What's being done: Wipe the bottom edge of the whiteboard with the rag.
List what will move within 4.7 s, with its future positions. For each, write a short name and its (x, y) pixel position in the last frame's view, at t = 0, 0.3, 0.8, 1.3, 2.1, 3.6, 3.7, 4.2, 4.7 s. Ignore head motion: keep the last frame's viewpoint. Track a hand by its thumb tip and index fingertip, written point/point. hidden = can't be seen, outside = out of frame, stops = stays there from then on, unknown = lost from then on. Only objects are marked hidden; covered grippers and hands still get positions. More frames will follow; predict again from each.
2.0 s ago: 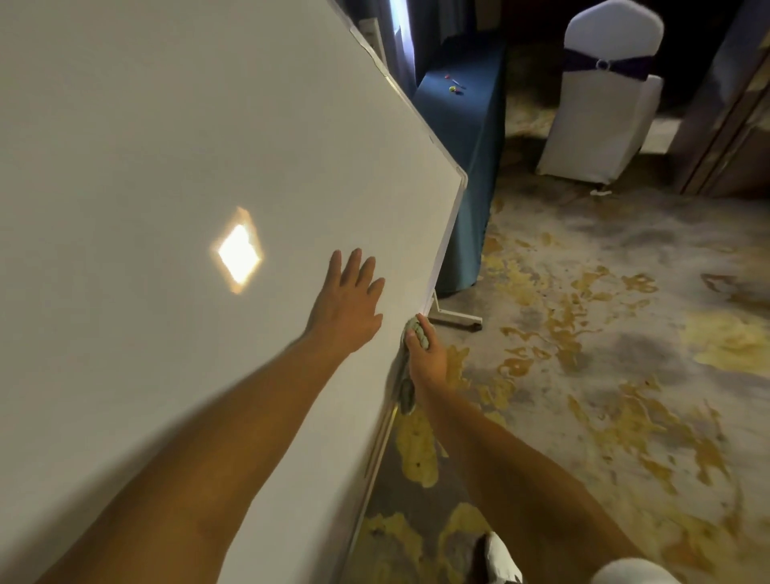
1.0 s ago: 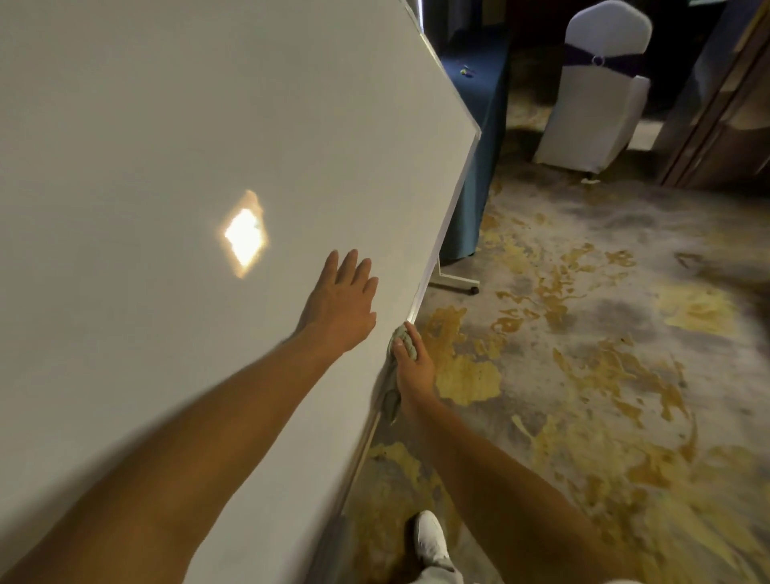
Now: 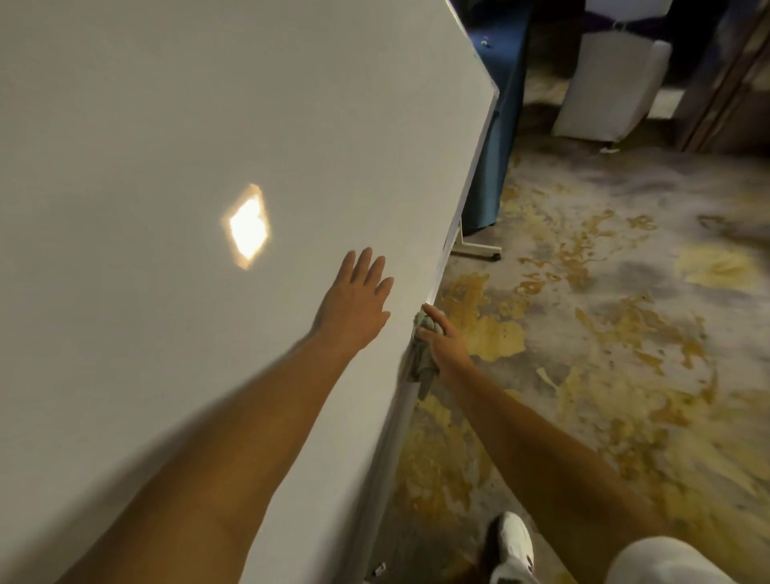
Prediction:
green rag: (425, 344) (422, 364) (422, 409) (415, 382) (406, 428) outside outside outside outside
left hand: (390, 308)/(389, 266) (376, 325)/(378, 283) (377, 325)/(377, 283) (377, 328)/(377, 286) (373, 343)/(375, 299) (258, 522)/(260, 454) (248, 522)/(248, 454) (117, 468)/(67, 394) (141, 435)/(70, 374)
right hand: (420, 330)/(422, 306) (432, 351)/(424, 344) (437, 382)/(429, 375) (406, 379)/(416, 356) (390, 437)/(400, 401) outside outside outside/(241, 573) outside

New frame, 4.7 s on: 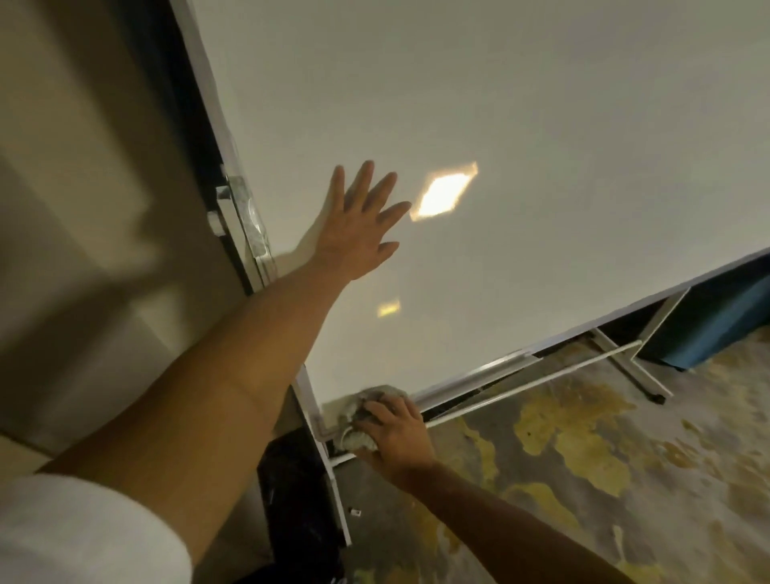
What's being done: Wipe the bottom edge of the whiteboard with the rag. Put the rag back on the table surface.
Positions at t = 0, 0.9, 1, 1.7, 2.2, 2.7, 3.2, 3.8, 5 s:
green rag: (365, 417) (375, 405) (376, 404) (396, 392) (327, 424) (357, 407) (421, 378) (495, 349) (741, 290)
left hand: (404, 243)/(407, 190) (412, 234)/(416, 186) (411, 234)/(417, 186) (406, 235)/(411, 185) (400, 237)/(404, 188) (396, 232)/(407, 188) (399, 231)/(407, 185) (395, 232)/(412, 189) (748, 258)/(735, 263)
right hand: (352, 448)/(354, 428) (359, 408)/(366, 414) (368, 406)/(376, 413) (392, 382)/(393, 381) (315, 416)/(325, 409) (352, 399)/(357, 399) (422, 377)/(420, 369) (495, 339)/(490, 333) outside

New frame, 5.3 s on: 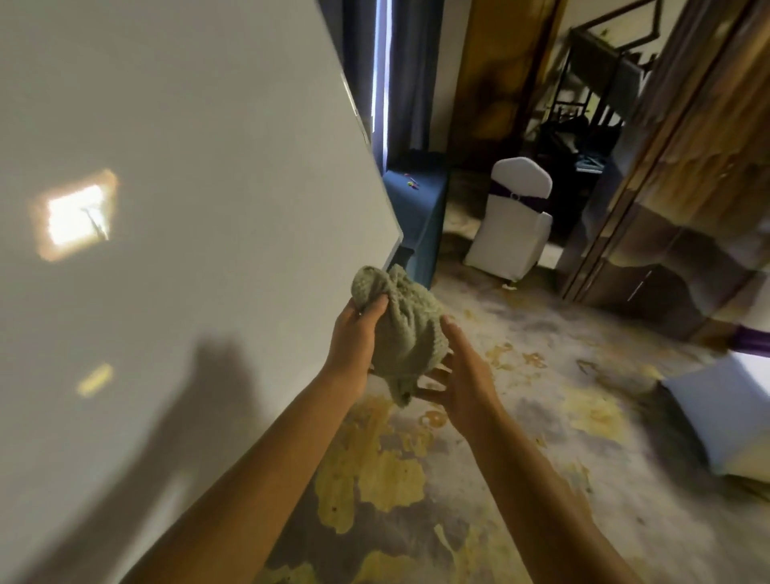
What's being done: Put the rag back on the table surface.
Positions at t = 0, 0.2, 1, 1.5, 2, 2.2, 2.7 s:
green rag: (403, 330) (426, 296) (479, 205) (443, 180) (400, 208) (396, 217) (400, 215)
left hand: (384, 294)/(391, 296) (418, 268)/(422, 271) (474, 198)/(473, 199) (443, 168)/(434, 178) (394, 212)/(388, 212) (391, 220)/(386, 225) (402, 217)/(386, 214)
right hand: (438, 319)/(426, 329) (450, 284)/(441, 293) (495, 198)/(490, 200) (446, 167)/(443, 178) (399, 198)/(397, 200) (395, 207)/(391, 206) (396, 209)/(388, 208)

